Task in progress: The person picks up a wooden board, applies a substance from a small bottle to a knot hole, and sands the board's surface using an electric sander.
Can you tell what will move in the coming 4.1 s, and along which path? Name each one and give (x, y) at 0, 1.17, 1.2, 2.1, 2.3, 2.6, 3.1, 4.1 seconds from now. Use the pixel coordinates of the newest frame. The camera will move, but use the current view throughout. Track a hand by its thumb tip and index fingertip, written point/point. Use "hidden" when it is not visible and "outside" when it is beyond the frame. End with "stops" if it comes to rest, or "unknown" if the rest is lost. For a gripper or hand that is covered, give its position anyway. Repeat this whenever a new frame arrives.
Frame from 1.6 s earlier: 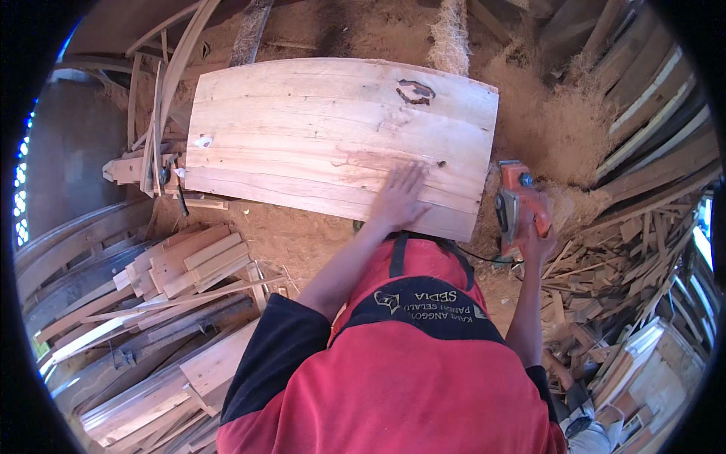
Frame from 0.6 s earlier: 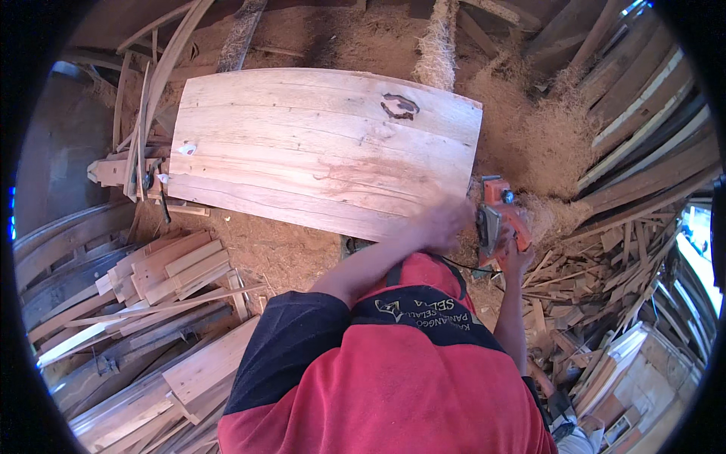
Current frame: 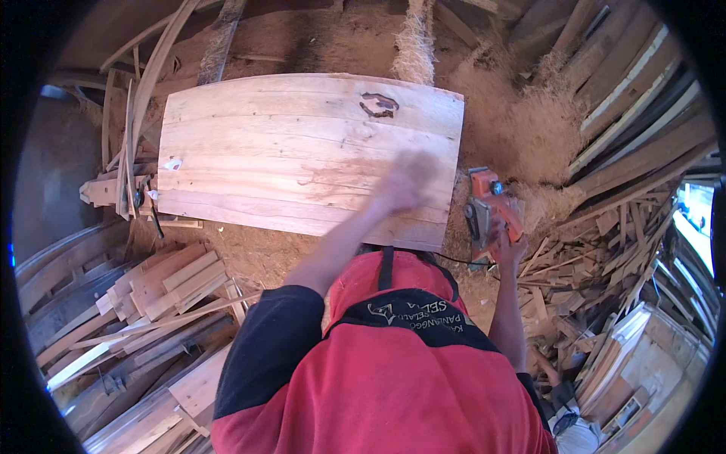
orange electric planer (sander): (492, 213) (493, 209) (496, 208) (486, 197) (490, 217) stops
small white glue bottle: (172, 163) (172, 163) (172, 163) (169, 169) (184, 166) (317, 204) (409, 228) (444, 232)
left hand: (430, 201)/(435, 169) (417, 197)/(405, 169) (418, 194)/(406, 167) (180, 167)/(169, 169) (199, 161)/(196, 161) (325, 208)/(323, 206) (306, 200)/(297, 179) (399, 226)/(396, 189)
right hand: (499, 231)/(507, 227) (501, 227)/(509, 221) (504, 227)/(513, 223) (469, 209)/(486, 196) (408, 202)/(410, 187) (337, 211)/(335, 193) (405, 239)/(405, 228) (441, 237)/(442, 231)

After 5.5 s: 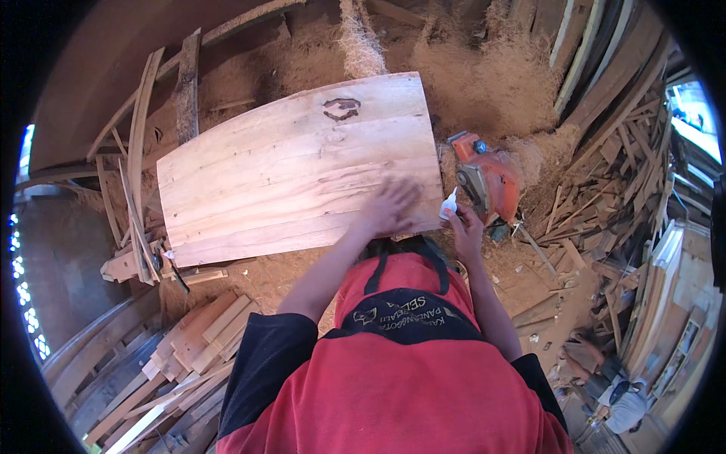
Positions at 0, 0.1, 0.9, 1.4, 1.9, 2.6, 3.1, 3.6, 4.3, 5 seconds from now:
small white glue bottle: (449, 205) (450, 207) (412, 200) (372, 208) (369, 208) (376, 207) (382, 206) (391, 206) (402, 205) (418, 205)
left hand: (413, 222)/(416, 186) (402, 204)/(394, 170) (307, 195)/(289, 185) (287, 221)/(243, 199) stops
right hand: (449, 212)/(449, 206) (450, 213)/(450, 206) (415, 206)/(414, 200) (373, 214)/(379, 210) (370, 214)/(377, 209) (377, 212)/(383, 208) (384, 212)/(388, 207) (392, 211)/(398, 208) (403, 211)/(408, 208) (419, 209)/(421, 209)

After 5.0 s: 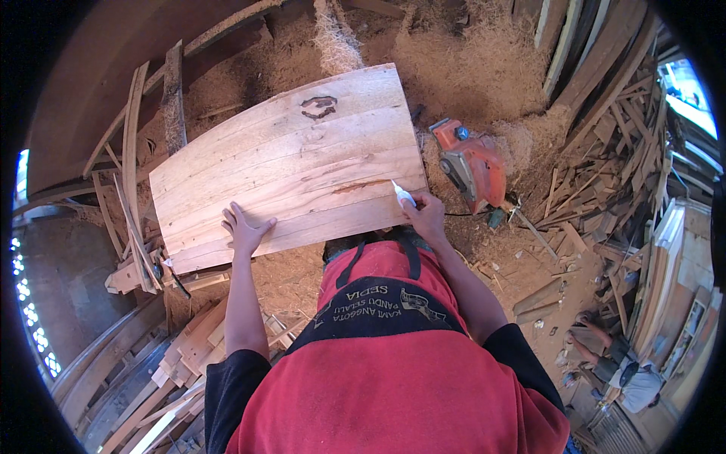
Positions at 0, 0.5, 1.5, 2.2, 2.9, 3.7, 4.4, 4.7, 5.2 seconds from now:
small white glue bottle: (404, 196) (412, 197) (341, 184) (357, 180) (383, 174) (383, 173) (384, 168) (316, 198) (177, 250)
right hand: (405, 201)/(407, 200) (413, 200)/(415, 199) (346, 189)/(353, 188) (360, 183)/(368, 183) (384, 179)/(390, 180) (385, 178)/(391, 180) (381, 178)/(386, 173) (331, 204)/(333, 196) (250, 227)/(251, 216)

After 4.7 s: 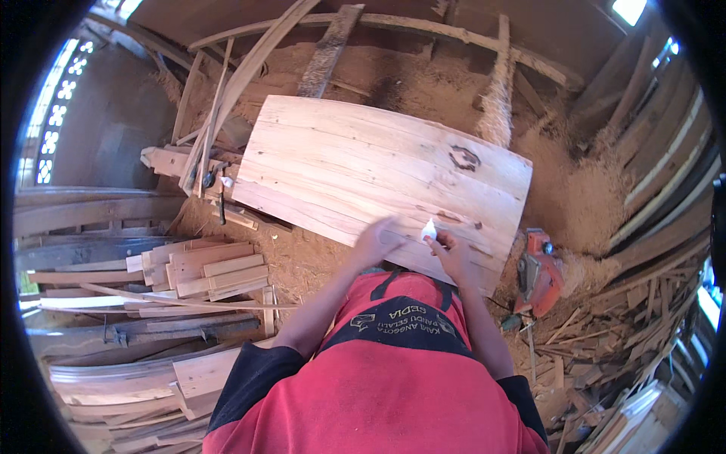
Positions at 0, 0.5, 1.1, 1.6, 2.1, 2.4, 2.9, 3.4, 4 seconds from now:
wooden board with a dark knot hole: (383, 187) (383, 187) (383, 187) (383, 187) (383, 187) (383, 187) (388, 187) (380, 188) (371, 206)
orange electric planer (sander): (538, 274) (538, 274) (538, 274) (538, 274) (541, 276) (540, 275) (537, 308) (498, 339) (486, 345)
small white glue bottle: (429, 230) (263, 180) (227, 181) stops
left hand: (401, 241)/(391, 218) (280, 184)/(281, 183) (248, 187)/(245, 185) (243, 193)/(239, 190) (272, 223)/(288, 227) (297, 214)/(298, 218) (306, 221)/(316, 225) (265, 229)/(261, 241) (284, 291)/(277, 296)
right hand: (428, 241)/(430, 235) (343, 210)/(349, 202) (364, 223)/(372, 221) (375, 233)/(383, 229) (543, 288)/(563, 302) (547, 287)/(559, 285) (544, 315)/(553, 313) (499, 344)/(502, 345) (484, 340)/(484, 340)

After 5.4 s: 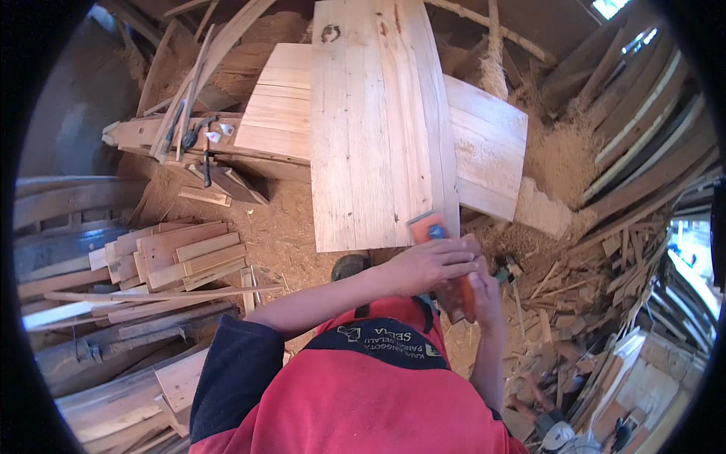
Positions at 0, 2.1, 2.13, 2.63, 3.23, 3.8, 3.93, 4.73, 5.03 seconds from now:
orange electric planer (sander): (445, 267) (428, 255) (427, 253) (414, 94) (418, 211) (408, 48) (404, 72) (413, 113) (403, 48)
left hand: (449, 279)/(471, 261) (345, 139)/(326, 107) (345, 139)/(326, 107) (349, 142)/(331, 107) (348, 142)/(328, 108) (348, 147)/(334, 111) stops
right hand: (471, 277)/(463, 273) (424, 300)/(432, 295) (421, 299)/(430, 295) (408, 104)/(417, 102) (413, 260)/(420, 257) (404, 51)/(414, 52) (402, 79)/(413, 77) (404, 141)/(412, 140) (397, 47)/(411, 52)

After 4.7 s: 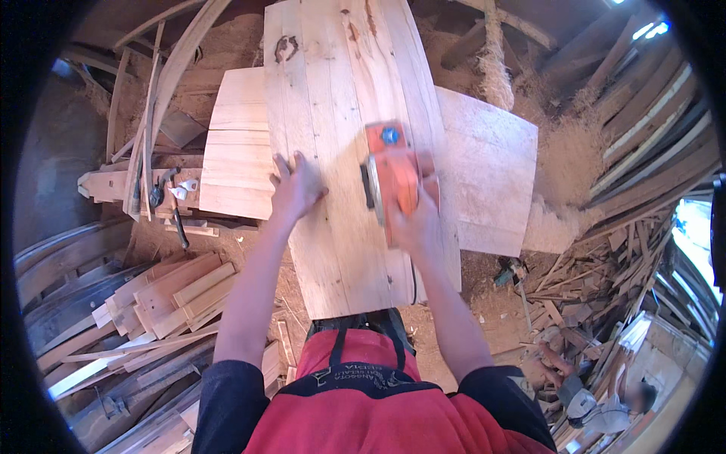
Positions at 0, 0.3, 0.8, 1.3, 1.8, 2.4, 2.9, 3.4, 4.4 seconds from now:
orange electric planer (sander): (397, 179) (377, 66) (444, 300) (436, 127) (454, 295) (447, 170) (407, 18) (450, 206) (443, 155)
left hand: (320, 193)/(294, 153) (325, 195)/(300, 152) (321, 186)/(292, 148) (319, 191)/(293, 152) (316, 189)/(290, 149) (315, 194)/(290, 152) (320, 203)/(294, 159) (318, 191)/(293, 148) (341, 191)/(307, 131)
right hand: (389, 196)/(399, 191) (370, 59)/(388, 61) (443, 332)/(448, 323) (435, 125)/(443, 119) (452, 329)/(460, 317) (445, 190)/(451, 186) (404, 5)/(416, 15) (451, 234)/(457, 220) (442, 177)/(448, 175)

